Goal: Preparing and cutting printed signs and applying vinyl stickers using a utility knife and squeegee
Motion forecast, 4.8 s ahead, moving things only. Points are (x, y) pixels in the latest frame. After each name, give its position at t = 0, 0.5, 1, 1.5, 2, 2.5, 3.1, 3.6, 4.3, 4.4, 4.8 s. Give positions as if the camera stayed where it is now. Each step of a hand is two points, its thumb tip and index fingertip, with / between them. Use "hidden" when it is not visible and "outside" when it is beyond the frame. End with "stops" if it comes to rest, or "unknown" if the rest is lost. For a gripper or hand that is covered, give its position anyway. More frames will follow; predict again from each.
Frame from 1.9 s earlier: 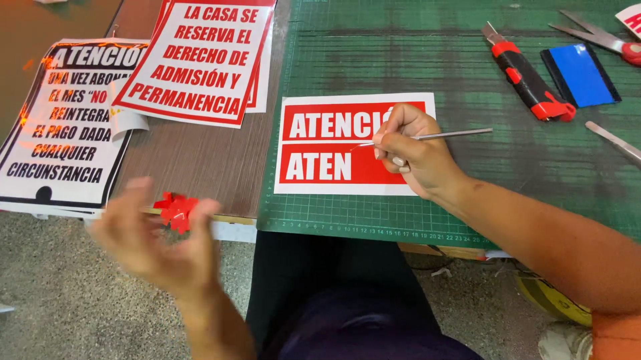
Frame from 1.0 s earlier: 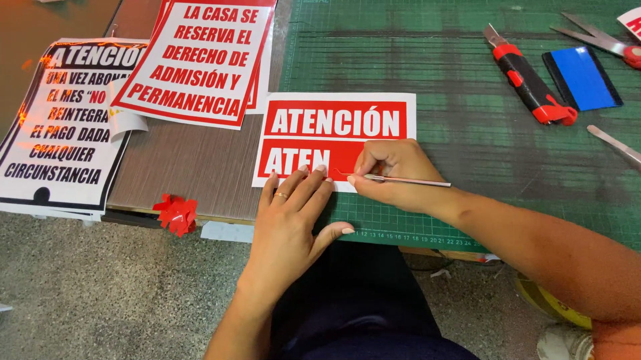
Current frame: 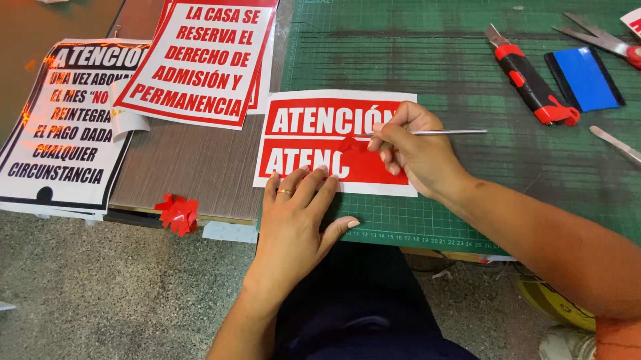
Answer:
thin metal weeding pick: (421, 133) (439, 132) (429, 140) (424, 145) (424, 141) (416, 145) (412, 174) (435, 134) (441, 130) (441, 130) (434, 133)
red vinyl letter C cutout: (350, 146) (365, 149) (353, 168) (217, 194) (177, 202) hidden hidden hidden hidden hidden hidden
red vinyl letter I cutout: hidden hidden hidden hidden hidden hidden hidden (359, 158) (361, 153) (360, 156) (269, 178)
left hand: (357, 219)/(336, 182) (345, 188)/(327, 157) (341, 160)/(343, 166) (223, 192)/(214, 201) (186, 199)/(172, 212) (185, 186)/(150, 182) (363, 230)/(350, 193) (365, 230)/(352, 194) (371, 183)/(343, 156) (352, 167)/(351, 159) (270, 172)/(279, 169)
right hand: (375, 125)/(393, 131) (391, 130)/(409, 135) (380, 144)/(398, 147) (374, 152)/(394, 154) (376, 146)/(394, 147) (366, 154)/(382, 148) (371, 180)/(384, 174) (382, 145)/(402, 139) (391, 128)/(410, 133) (388, 135)/(406, 136) (384, 149)/(400, 141)

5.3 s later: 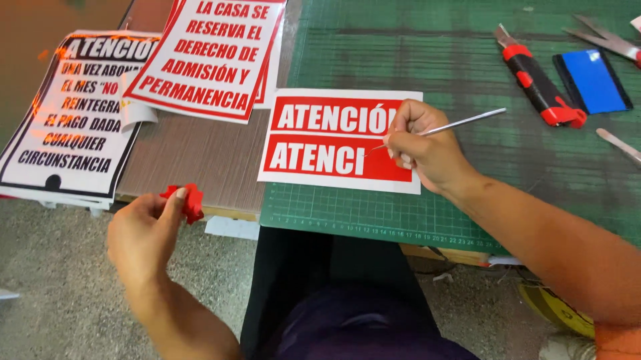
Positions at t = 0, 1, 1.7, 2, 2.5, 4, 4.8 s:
red and white double ATENCIÓN sign: (342, 138) (326, 139) (324, 145) stops
thin metal weeding pick: (437, 129) (418, 143) (410, 171) (424, 144) (437, 136) stops
left hand: (181, 192)/(176, 213) (360, 224)/(347, 180) (358, 207)/(346, 168) (359, 208)/(347, 169) (358, 165)/(355, 154) (339, 176)/(336, 149) (222, 258)/(241, 269)
right hand: (387, 141)/(402, 137) (371, 145)/(385, 145) (375, 162)/(391, 164) (377, 142)/(394, 145) (383, 133)/(407, 138) (388, 146)/(401, 143) (384, 136)/(405, 138)

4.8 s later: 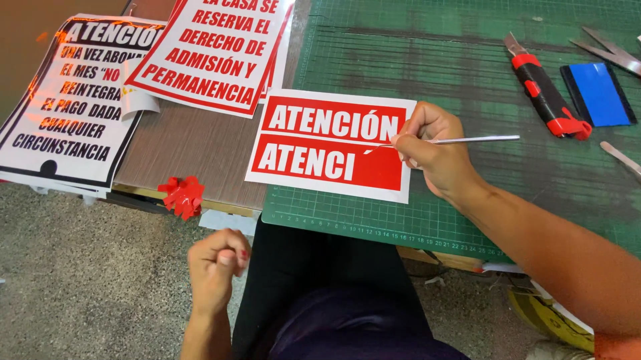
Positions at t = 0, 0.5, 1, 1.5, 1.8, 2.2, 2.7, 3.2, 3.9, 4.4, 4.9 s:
thin metal weeding pick: (443, 141) (447, 140) (443, 143) (428, 167) (421, 172) (414, 178) (432, 162) (434, 150) (430, 152) (437, 147) (439, 150)
left hand: (226, 254)/(242, 265) (181, 221)/(202, 210) (179, 203)/(185, 211) (307, 261)/(313, 254) (348, 181)/(347, 151) (359, 188)/(352, 154) (357, 187)/(362, 159) (354, 193)/(372, 174) (271, 189)/(266, 186) (191, 191)/(160, 200) (365, 199)/(362, 172)
right hand: (393, 138)/(415, 141) (396, 140)/(413, 141) (395, 141)/(410, 141) (379, 163)/(398, 163) (379, 166)/(393, 167) (381, 168)/(393, 171) (384, 161)/(402, 162) (390, 151)/(402, 151) (387, 157)/(391, 154) (392, 151)/(399, 147) (393, 162)/(407, 157)

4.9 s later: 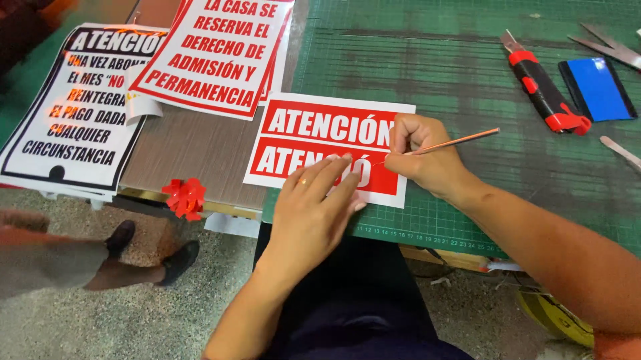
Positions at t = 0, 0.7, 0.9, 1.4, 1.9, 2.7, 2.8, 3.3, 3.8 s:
thin metal weeding pick: (437, 147) (431, 166) (438, 149) (443, 136) (449, 205) (446, 205) (443, 208) (445, 210) (451, 188)
left hand: (362, 197)/(359, 170) (365, 184)/(369, 166) (367, 184)/(368, 170) (366, 186)/(369, 166) (372, 200)/(371, 168) stops
right hand: (391, 160)/(405, 155) (390, 170)/(405, 165) (393, 165)/(410, 158) (393, 159)/(410, 147) (393, 195)/(420, 197) (394, 197)/(421, 196) (392, 199)/(419, 198) (393, 200)/(416, 200) (394, 188)/(420, 190)

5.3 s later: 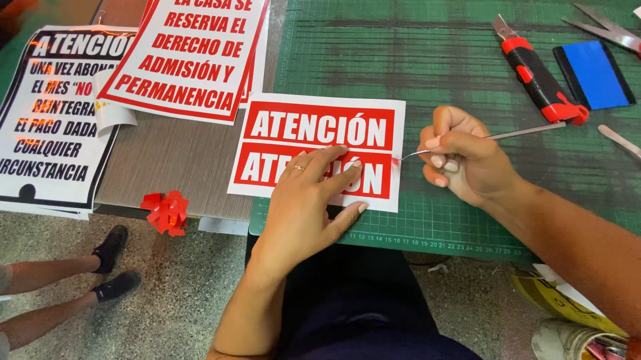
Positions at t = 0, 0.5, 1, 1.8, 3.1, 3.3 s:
thin metal weeding pick: (483, 140) (473, 149) (457, 193) (449, 167) (403, 131) (403, 131)
clump of red vinyl scraps: (165, 212) (165, 212) (165, 212) (191, 198) (387, 241) (409, 245)
red vinyl letter N cutout: (395, 163) (385, 178) (278, 210) hidden hidden hidden
left hand: (365, 205)/(360, 172) (407, 207)/(370, 162) (268, 236)/(278, 212) (181, 210)/(191, 203) (361, 276)/(375, 279) (374, 286)/(390, 280)
right hand: (429, 144)/(450, 145) (425, 146)/(447, 151) (429, 182)/(440, 195) (429, 162)/(438, 155) (401, 261)/(393, 221) (440, 255)/(434, 237)

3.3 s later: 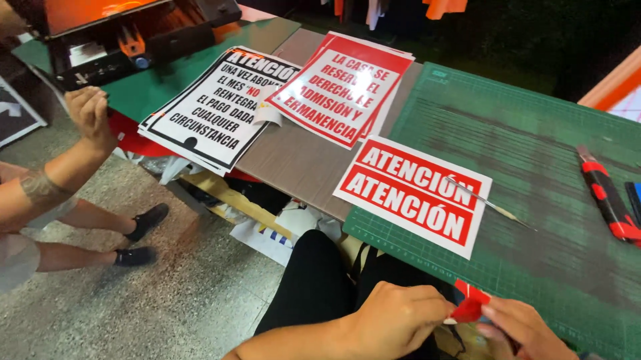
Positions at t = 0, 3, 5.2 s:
clump of red vinyl scraps: (468, 302) hidden outside
left hand: (441, 316)/(457, 316) (384, 317)/(367, 309) (379, 310)/(376, 307)
right hand: (486, 332)/(488, 308) outside outside

